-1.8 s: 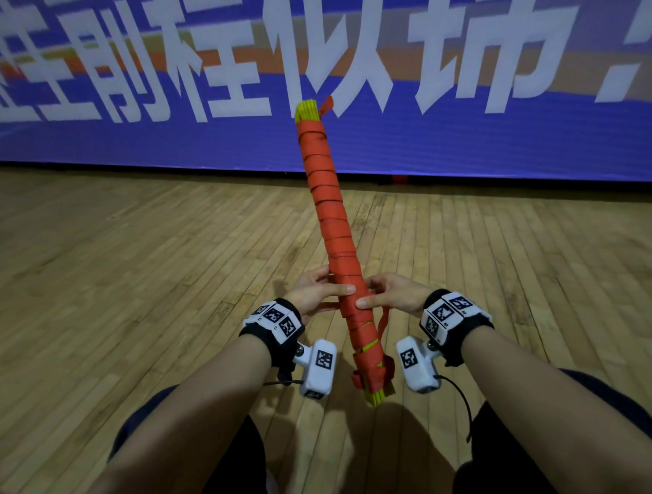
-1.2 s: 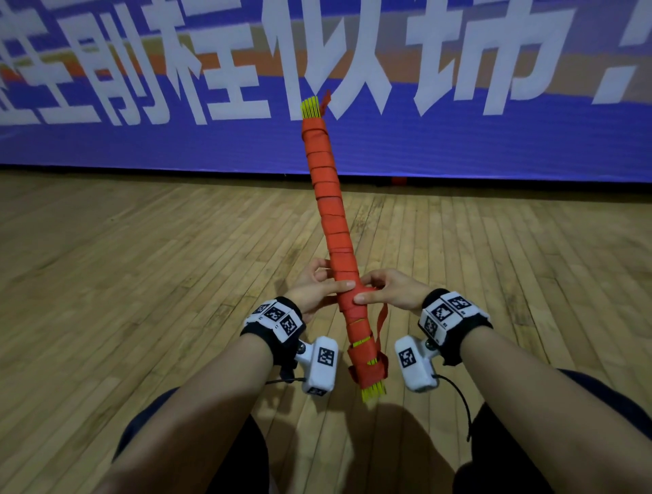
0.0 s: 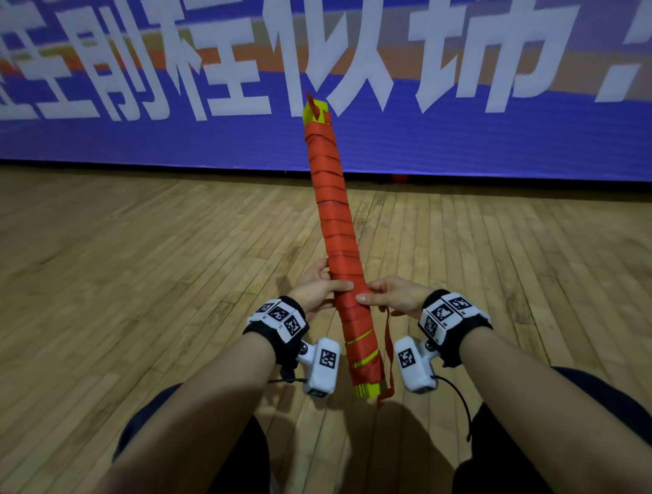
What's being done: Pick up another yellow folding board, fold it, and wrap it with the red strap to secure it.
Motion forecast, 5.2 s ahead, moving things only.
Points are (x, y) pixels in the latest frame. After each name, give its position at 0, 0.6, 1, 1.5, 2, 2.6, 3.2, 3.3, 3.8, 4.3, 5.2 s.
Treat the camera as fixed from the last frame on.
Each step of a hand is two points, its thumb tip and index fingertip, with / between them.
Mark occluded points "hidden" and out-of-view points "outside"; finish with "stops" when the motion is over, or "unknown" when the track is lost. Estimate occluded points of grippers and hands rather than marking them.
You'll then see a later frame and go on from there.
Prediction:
yellow folding board with red strap: (341, 244) (335, 246) (337, 247) (326, 251) (323, 250) (319, 243) (338, 238) (336, 238) (337, 240) (345, 236) (335, 235)
left hand: (353, 286)/(345, 264) (351, 287)/(337, 261) (348, 283)/(339, 259) (355, 280)/(332, 264) (357, 278)/(330, 263) (349, 278)/(331, 260) (350, 284)/(337, 254) (350, 284)/(336, 254) (358, 283)/(332, 249) (352, 278)/(335, 247) (357, 285)/(341, 249)
right hand: (353, 296)/(351, 298) (355, 294)/(355, 300) (355, 293)/(354, 297) (347, 297)/(351, 299) (346, 301)/(348, 294) (353, 299)/(364, 302) (352, 304)/(350, 296) (345, 301)/(347, 300) (346, 301)/(350, 297) (353, 300)/(350, 291) (358, 298)/(356, 294)

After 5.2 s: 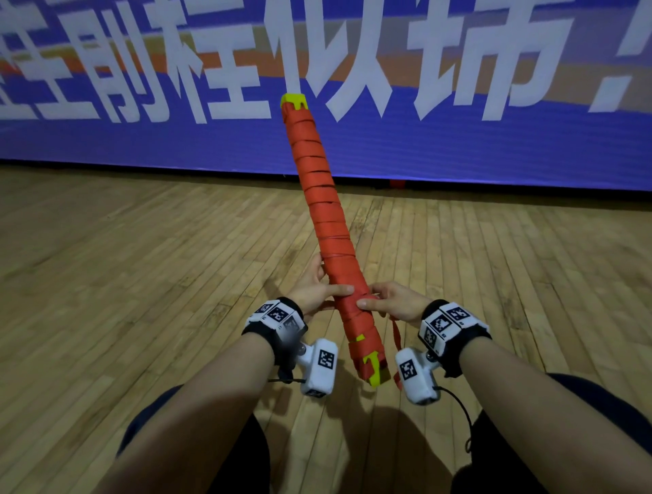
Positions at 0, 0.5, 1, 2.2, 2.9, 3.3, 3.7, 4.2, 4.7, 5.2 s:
yellow folding board with red strap: (333, 238) (329, 250) (325, 244) (330, 245) (331, 239) (348, 251) (356, 234) (335, 228) (330, 239) (333, 238)
left hand: (355, 289)/(339, 253) (356, 280)/(338, 262) (356, 278)/(336, 261) (359, 284)/(338, 257) (359, 282)/(336, 253) (355, 284)/(339, 258) (352, 282)/(344, 251) (360, 274)/(329, 258) (347, 272)/(339, 257) (353, 272)/(341, 258)
right hand: (355, 302)/(354, 298) (345, 306)/(359, 305) (352, 302)/(360, 299) (352, 308)/(355, 299) (351, 305)/(354, 296) (355, 305)/(352, 298) (353, 302)/(357, 287) (340, 314)/(358, 294) (352, 306)/(349, 292) (352, 312)/(354, 298)

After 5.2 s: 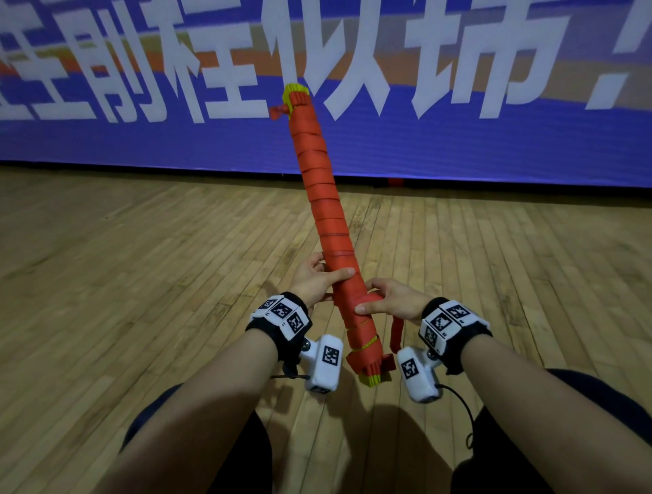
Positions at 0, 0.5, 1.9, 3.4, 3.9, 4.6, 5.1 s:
left hand: (353, 270)/(341, 255) (347, 270)/(331, 253) (349, 282)/(338, 253) (353, 275)/(328, 249) (358, 279)/(338, 245) (351, 277)/(333, 245) (354, 272)/(338, 251)

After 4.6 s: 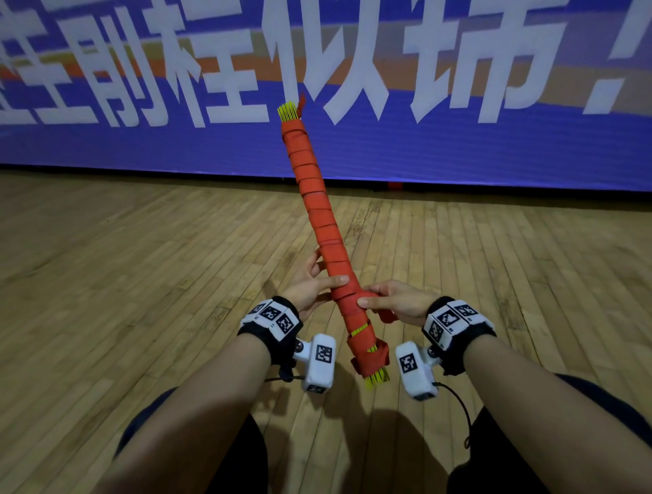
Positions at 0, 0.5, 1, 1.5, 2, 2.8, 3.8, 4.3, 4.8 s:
yellow folding board with red strap: (330, 243) (327, 244) (326, 242) (338, 251) (341, 254) (342, 258) (335, 238) (331, 241) (334, 236)
left hand: (347, 281)/(330, 249) (351, 275)/(335, 254) (348, 278)/(336, 254) (352, 286)/(346, 262) (347, 284)/(338, 256) (344, 284)/(340, 254) (357, 279)/(343, 257) (348, 274)/(332, 251) (347, 278)/(330, 255)
right hand: (355, 303)/(348, 300) (351, 300)/(350, 296) (352, 292)/(347, 294) (363, 303)/(362, 312) (358, 303)/(359, 308) (357, 297)/(356, 302) (356, 304)/(361, 295) (355, 290)/(362, 290) (355, 294)/(367, 292)

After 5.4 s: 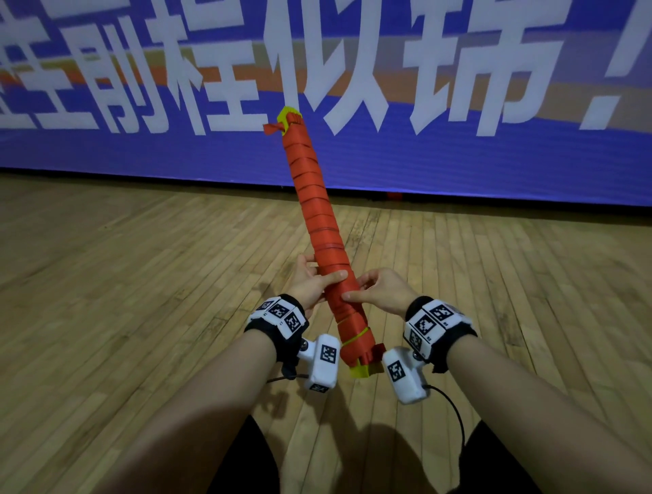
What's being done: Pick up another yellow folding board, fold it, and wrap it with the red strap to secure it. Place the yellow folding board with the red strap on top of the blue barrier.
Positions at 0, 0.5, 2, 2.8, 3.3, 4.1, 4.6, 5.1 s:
yellow folding board with red strap: (327, 241) (331, 206) outside outside outside outside outside outside
left hand: (346, 274)/(324, 259) (333, 228)/(321, 215) outside outside outside outside outside outside
right hand: (341, 294)/(351, 290) (346, 241)/(351, 240) outside outside outside outside outside outside

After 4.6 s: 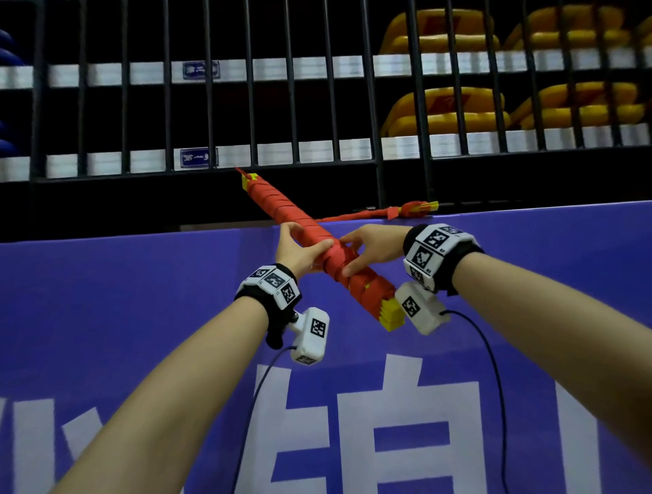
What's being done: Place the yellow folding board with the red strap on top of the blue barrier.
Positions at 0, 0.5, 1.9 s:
yellow folding board with red strap: (317, 242) (321, 218) (317, 213)
left hand: (332, 242)/(306, 230) (338, 221)/(317, 207) (316, 214)/(311, 209)
right hand: (340, 272)/(341, 251) (364, 232)/(355, 220) (352, 210)/(349, 200)

